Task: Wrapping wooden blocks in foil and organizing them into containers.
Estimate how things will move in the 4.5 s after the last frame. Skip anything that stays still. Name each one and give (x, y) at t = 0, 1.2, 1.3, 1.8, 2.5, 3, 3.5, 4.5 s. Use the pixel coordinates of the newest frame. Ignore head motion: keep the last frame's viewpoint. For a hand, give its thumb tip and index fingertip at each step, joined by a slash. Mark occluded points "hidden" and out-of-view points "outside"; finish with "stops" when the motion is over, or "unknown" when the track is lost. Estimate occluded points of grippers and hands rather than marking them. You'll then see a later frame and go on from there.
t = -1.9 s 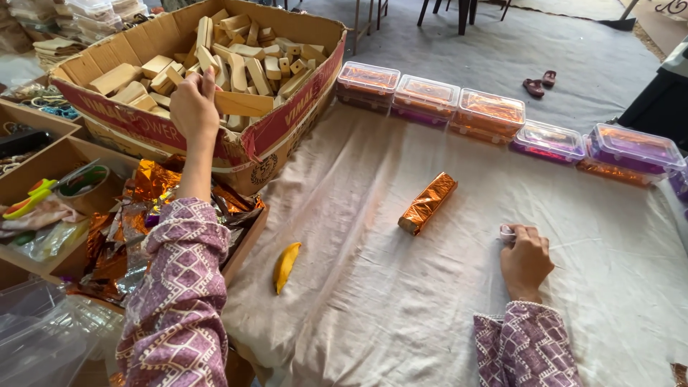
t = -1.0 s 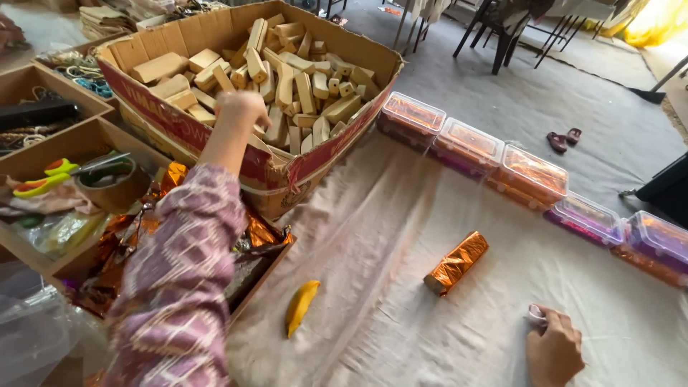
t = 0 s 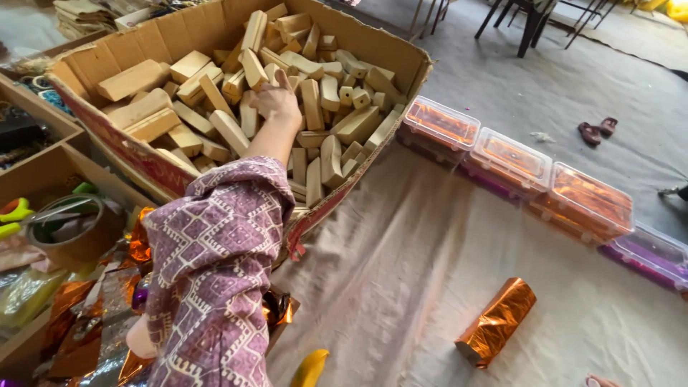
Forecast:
small pink cloth: hidden (573, 386) outside outside outside outside outside outside
curved pale wooden block: hidden (275, 100) (283, 106) (470, 239) outside outside outside outside
pale wooden block: hidden (281, 83) (289, 87) (504, 240) outside outside outside outside
left hand: (284, 109)/(273, 65) (274, 106)/(263, 77) (278, 110)/(265, 83) (439, 236)/(442, 206) outside outside outside outside
right hand: (608, 376)/(603, 358) outside/(577, 380) outside/(578, 384) outside outside outside outside outside

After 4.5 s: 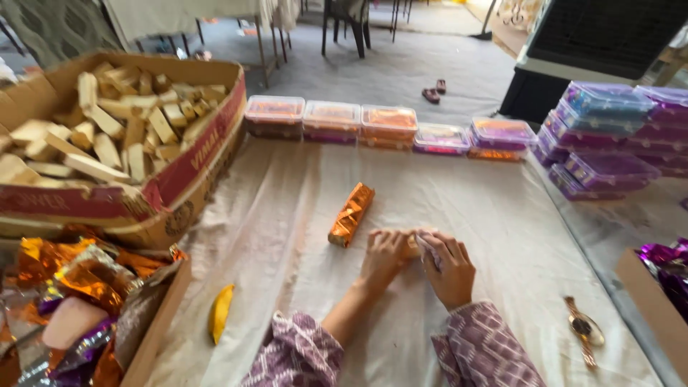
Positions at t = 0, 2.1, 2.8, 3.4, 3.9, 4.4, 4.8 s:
small pink cloth: (428, 249) (423, 242) (425, 244) (427, 242) (440, 238) stops
left hand: (403, 244)/(409, 223) (136, 289)/(143, 317) outside/(248, 365) (411, 284)/(401, 261) (415, 266)/(406, 245) (409, 269)/(400, 236) (411, 268)/(402, 239)
right hand: (425, 248)/(425, 235) (422, 245)/(419, 234) (423, 248)/(424, 238) (430, 248)/(426, 241) (442, 240)/(438, 234) (431, 251)/(428, 245) (433, 250)/(432, 243)

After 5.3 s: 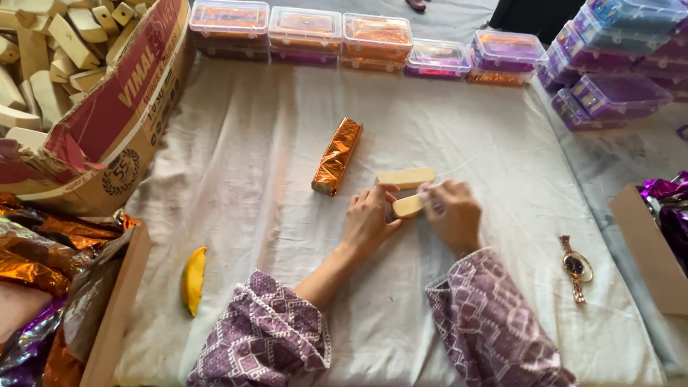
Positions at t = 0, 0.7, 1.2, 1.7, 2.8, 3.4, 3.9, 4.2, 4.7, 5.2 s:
small pink cloth: (430, 198) (420, 204) (432, 193) (435, 190) (435, 193) (411, 200) (411, 202) (433, 193) (426, 195) (411, 201)
right hand: (425, 200)/(427, 192) (417, 202)/(419, 195) (424, 194)/(430, 193) (430, 196)/(435, 190) (426, 193)/(432, 190) (413, 205)/(415, 193) (410, 209)/(412, 198) (428, 202)/(430, 192) (423, 203)/(425, 193) (416, 206)/(415, 195)

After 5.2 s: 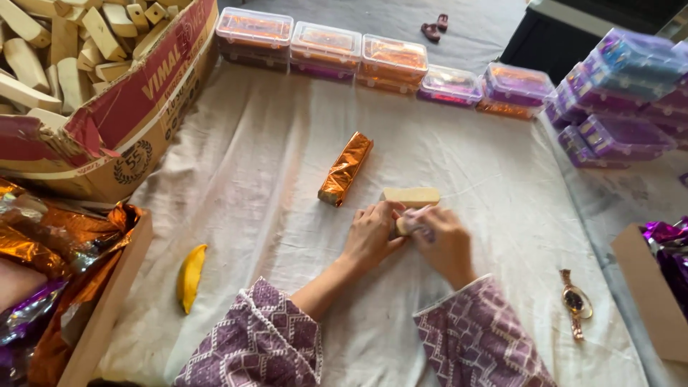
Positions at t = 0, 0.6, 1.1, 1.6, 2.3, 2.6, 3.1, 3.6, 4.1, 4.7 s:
small pink cloth: (414, 223) (435, 217) (438, 216) (436, 214) (457, 219) (444, 228) (424, 214) (445, 229) (472, 211) (433, 208)
curved pale wooden block: (405, 226) (415, 227) (414, 226) (416, 226) (422, 218) (431, 209) (440, 221) (419, 211) (425, 212) (412, 219)
left hand: (402, 240)/(400, 208) (403, 242)/(401, 210) (403, 242)/(400, 209) (404, 242)/(401, 209) (407, 237)/(409, 206) (416, 231)/(410, 202) (431, 261)/(434, 215) (419, 237)/(391, 182) (412, 230)/(410, 212) (398, 235)/(393, 201)
right hand: (418, 228)/(419, 217) (428, 225)/(432, 215) (429, 226)/(433, 216) (430, 222)/(432, 212) (463, 210)/(463, 202) (474, 208)/(452, 197) (455, 209)/(432, 199) (431, 219)/(427, 207) (472, 205)/(474, 208) (428, 230)/(425, 210)

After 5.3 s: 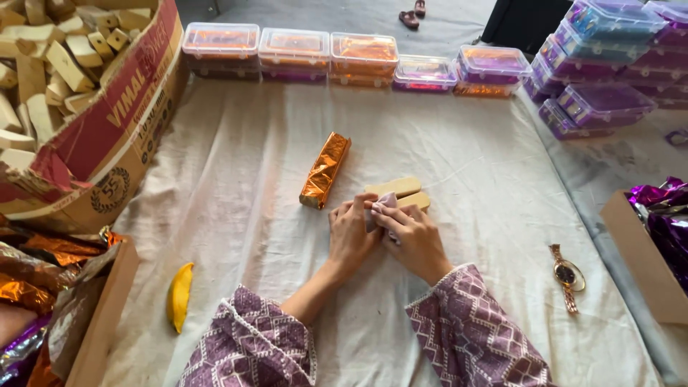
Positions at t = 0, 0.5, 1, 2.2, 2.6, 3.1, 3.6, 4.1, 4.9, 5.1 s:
small pink cloth: (384, 206) (384, 209) (384, 208) (423, 193) (422, 193) (428, 195) (412, 215) (401, 223) (456, 199) (451, 199)
curved pale wooden block: (411, 202) (411, 201) (411, 201) (398, 209) (400, 209) (401, 207) (390, 208) (386, 210) (432, 234) (442, 234)
left hand: (383, 224)/(373, 195) (383, 225)/(374, 195) (381, 224)/(374, 196) (385, 226)/(377, 196) (389, 227)/(378, 197) (388, 227)/(377, 198) (390, 213)/(367, 197) (391, 212)/(383, 195) (420, 245)/(421, 228) (434, 257)/(435, 234)
right hand: (390, 232)/(380, 210) (393, 232)/(381, 215) (393, 228)/(383, 214) (419, 211)/(413, 194) (420, 213)/(412, 197) (428, 205)/(422, 192) (406, 222)/(400, 194) (392, 222)/(390, 192) (457, 184)/(451, 180) (469, 188)/(457, 179)

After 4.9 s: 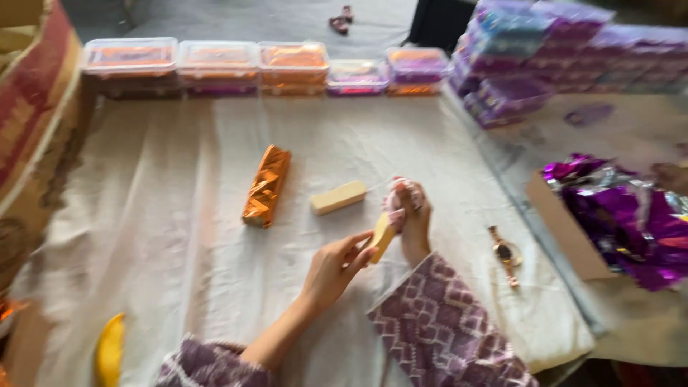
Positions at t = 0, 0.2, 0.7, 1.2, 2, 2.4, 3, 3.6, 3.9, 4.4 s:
small pink cloth: (400, 199) (395, 199) (380, 197) (378, 206) (352, 221) (387, 208) (378, 199) (363, 212) (363, 215) (369, 232)
curved pale wooden block: (382, 236) (390, 235) (378, 238) (362, 208) (320, 198) (351, 212) (380, 238) (364, 237) (355, 239) (353, 238)
left hand: (371, 250)/(370, 233) (385, 260)/(384, 237) (382, 268)/(378, 227) (369, 252)/(368, 219) (343, 226)/(303, 191) (341, 229)/(326, 197) (378, 271)/(365, 255) (367, 262)/(342, 204) (368, 269)/(341, 205) (367, 271)/(331, 205)
right hand: (398, 185)/(393, 181) (410, 186)/(398, 179) (398, 188)/(378, 180) (391, 196)/(366, 192) (346, 219)/(338, 197) (383, 195)/(375, 193) (394, 193)/(377, 186) (372, 207)/(356, 197) (359, 211)/(346, 204) (373, 217)/(353, 216)

